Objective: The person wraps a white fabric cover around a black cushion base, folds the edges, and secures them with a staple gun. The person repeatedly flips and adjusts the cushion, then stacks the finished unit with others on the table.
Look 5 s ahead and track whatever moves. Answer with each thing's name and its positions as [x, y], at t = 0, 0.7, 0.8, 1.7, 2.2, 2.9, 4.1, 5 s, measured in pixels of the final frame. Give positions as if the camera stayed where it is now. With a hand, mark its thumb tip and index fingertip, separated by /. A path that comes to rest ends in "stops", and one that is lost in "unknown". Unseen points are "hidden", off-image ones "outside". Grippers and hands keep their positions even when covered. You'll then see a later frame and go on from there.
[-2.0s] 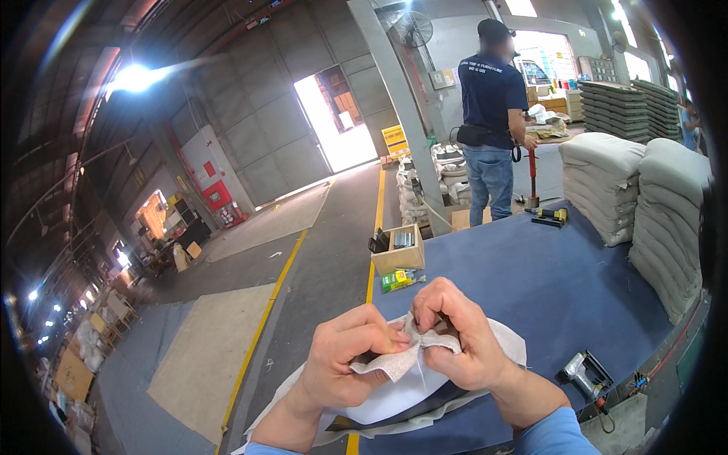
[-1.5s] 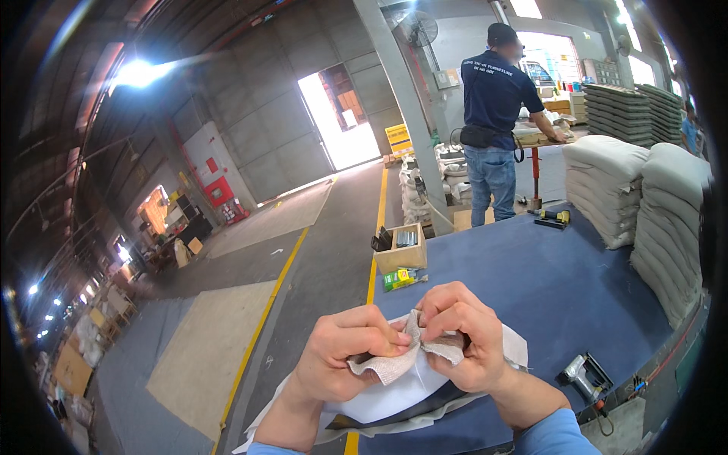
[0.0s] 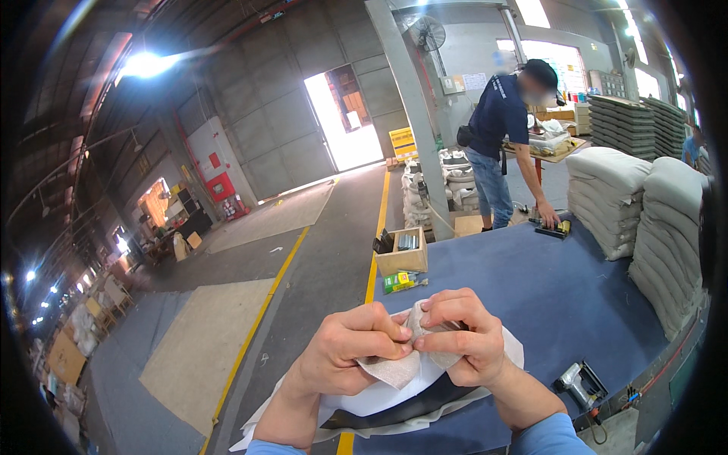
fabric-covered seat cushion with black base: [396, 392] [396, 388] [398, 387] [393, 377] [388, 377] [436, 368] [448, 415] [448, 415]
silver pneumatic staple gun: [581, 386] [581, 386] [581, 386] [581, 386] [581, 386] [581, 386] [605, 413] hidden
left hand: [403, 361]/[409, 356] [399, 320]/[410, 300] [412, 320]/[420, 299] [403, 299]/[418, 292] [388, 303]/[402, 301] [377, 304]/[372, 290] [519, 366]/[531, 336] [514, 359]/[526, 323]
right hand: [437, 349]/[419, 345] [436, 343]/[421, 342] [439, 344]/[424, 342] [417, 324]/[407, 321] [406, 335]/[396, 332] [535, 333]/[534, 323] [543, 433]/[569, 370] [535, 422]/[565, 364]

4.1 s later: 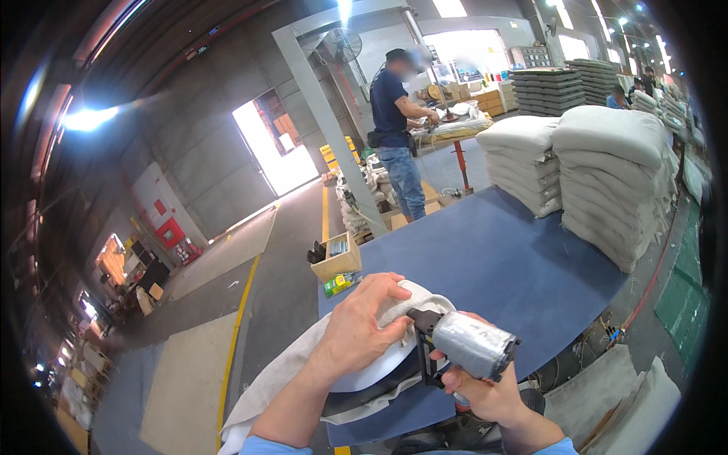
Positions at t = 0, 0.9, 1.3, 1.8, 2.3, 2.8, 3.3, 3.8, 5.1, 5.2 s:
fabric-covered seat cushion with black base: [347, 370] [351, 371] [335, 365] [320, 379] [284, 335] [395, 332] [391, 340] [402, 334] [408, 326] [405, 327]
silver pneumatic staple gun: [458, 345] [449, 340] [522, 324] [531, 345] stops
left hand: [404, 322]/[404, 294] [398, 317]/[397, 285] [298, 350]/[281, 288] [232, 388]/[216, 343] [124, 329]/[130, 292] [307, 380]/[290, 347] [327, 379]/[305, 336] [332, 372]/[317, 331] [331, 344]/[334, 314] [336, 338]/[337, 307]
right hand: [444, 378]/[457, 318] [433, 369]/[447, 313] [523, 331]/[521, 302] [430, 367]/[427, 334] [421, 280]/[429, 240] [469, 265]/[468, 238] [479, 292]/[485, 265] [404, 294]/[406, 315] [429, 259]/[430, 296] [426, 269]/[428, 301]

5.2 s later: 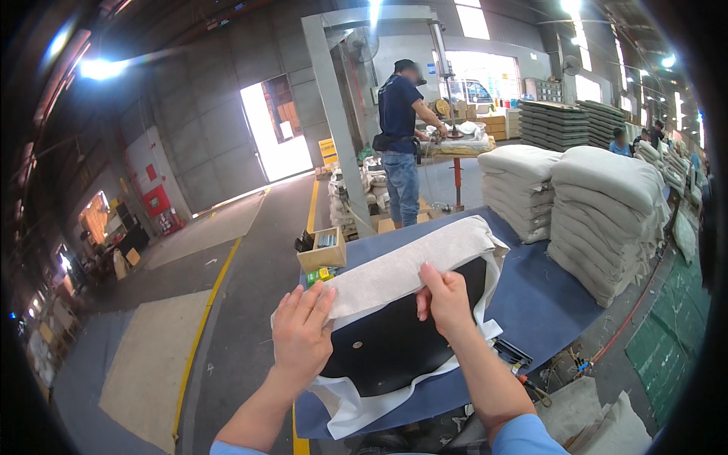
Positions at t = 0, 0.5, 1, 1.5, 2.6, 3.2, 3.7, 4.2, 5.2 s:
fabric-covered seat cushion with black base: [396, 321] [386, 324] [385, 321] [392, 319] [368, 330] [367, 330] [357, 329] [361, 333] [462, 392]
silver pneumatic staple gun: [512, 358] [512, 358] [512, 358] [512, 358] [449, 320] [410, 326] [487, 321] [505, 352] hidden
left hand: [326, 324]/[332, 292] [359, 286]/[359, 257] [387, 286]/[382, 253] [330, 302]/[333, 268] [369, 302]/[364, 261] [367, 310]/[366, 264] [316, 326]/[304, 281] [328, 348]/[304, 305] [406, 362]/[394, 370]
right hand: [423, 268]/[419, 299] [417, 282]/[413, 304] [396, 289]/[397, 315] [468, 325]/[466, 323] [436, 346]/[446, 303] [394, 346]/[407, 305] [480, 332]/[490, 300] [493, 346]/[493, 316] [547, 360]/[558, 336]

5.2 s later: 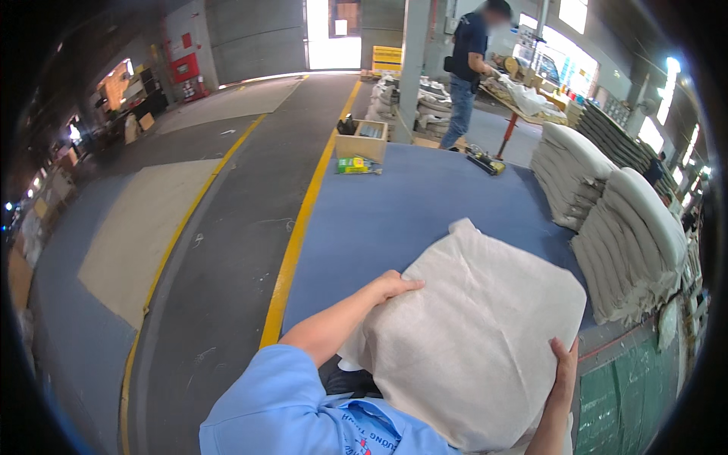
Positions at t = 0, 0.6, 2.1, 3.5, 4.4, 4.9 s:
fabric-covered seat cushion with black base: [469, 336] [374, 262] [369, 277] [366, 281] [371, 282] [365, 278]
left hand: [426, 282]/[406, 287] [317, 273]/[304, 273] [286, 354]/[282, 358] [281, 260]/[284, 262] [284, 267]/[283, 276] [288, 274]/[293, 286]
right hand: [555, 339]/[567, 322] [438, 258]/[452, 233] [334, 359]/[314, 331] [323, 357]/[301, 327] [306, 357]/[287, 337] [427, 279]/[435, 246]

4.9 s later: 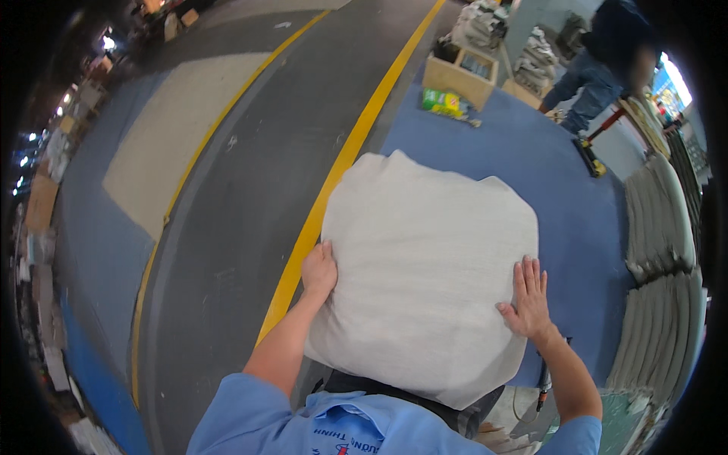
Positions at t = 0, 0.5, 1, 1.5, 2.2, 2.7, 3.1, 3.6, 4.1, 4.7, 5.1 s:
fabric-covered seat cushion with black base: [427, 275] [408, 257] [419, 262] [421, 269] [425, 274] [418, 261] [423, 262] [425, 274] [416, 273] [424, 272] [422, 269]
left hand: [328, 241]/[330, 252] [331, 246]/[343, 258] [331, 247]/[342, 254] [330, 253]/[334, 253] [330, 234]/[333, 243] [337, 242]/[345, 259] [336, 245]/[345, 260] [336, 233]/[340, 244] [341, 236]/[349, 248] [340, 229]/[348, 241] [342, 238]/[353, 250]
right hand: [497, 303]/[520, 262] [388, 295]/[405, 240] [332, 272]/[338, 237] [329, 268]/[332, 227] [366, 278]/[360, 234] [421, 254]/[449, 206] [353, 223]/[370, 185] [462, 238]/[469, 201] [381, 354]/[396, 300] [428, 290]/[444, 247] [362, 277]/[384, 232]

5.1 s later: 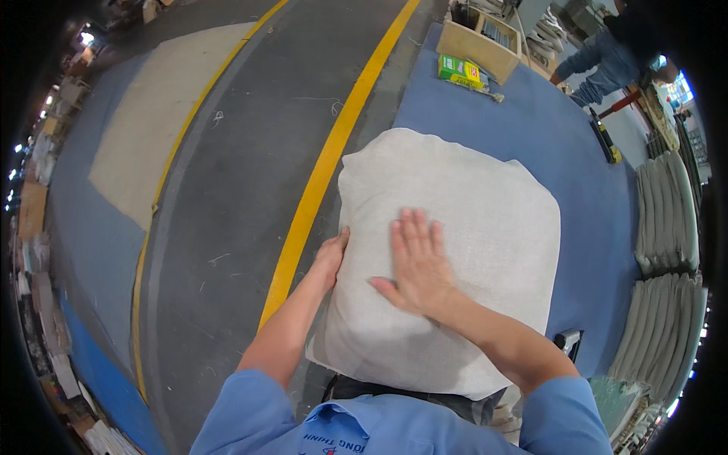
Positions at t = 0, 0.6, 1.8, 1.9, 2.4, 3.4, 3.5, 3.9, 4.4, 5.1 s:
fabric-covered seat cushion with black base: [441, 262] [442, 263] [445, 270] [450, 271] [555, 203] [527, 296] [525, 292] [511, 284] [511, 279] [502, 283]
left hand: [348, 226]/[360, 237] [347, 221]/[357, 232] [354, 220]/[361, 229] [355, 210]/[362, 218] unknown
right hand: [377, 277]/[400, 223] [408, 310]/[427, 253] [530, 282]/[526, 296] [528, 283]/[520, 294] [545, 251]/[513, 223] [495, 366]/[516, 347] [492, 360]/[506, 346] [486, 353]/[495, 348] [486, 354]/[498, 350] [554, 342]/[559, 343]

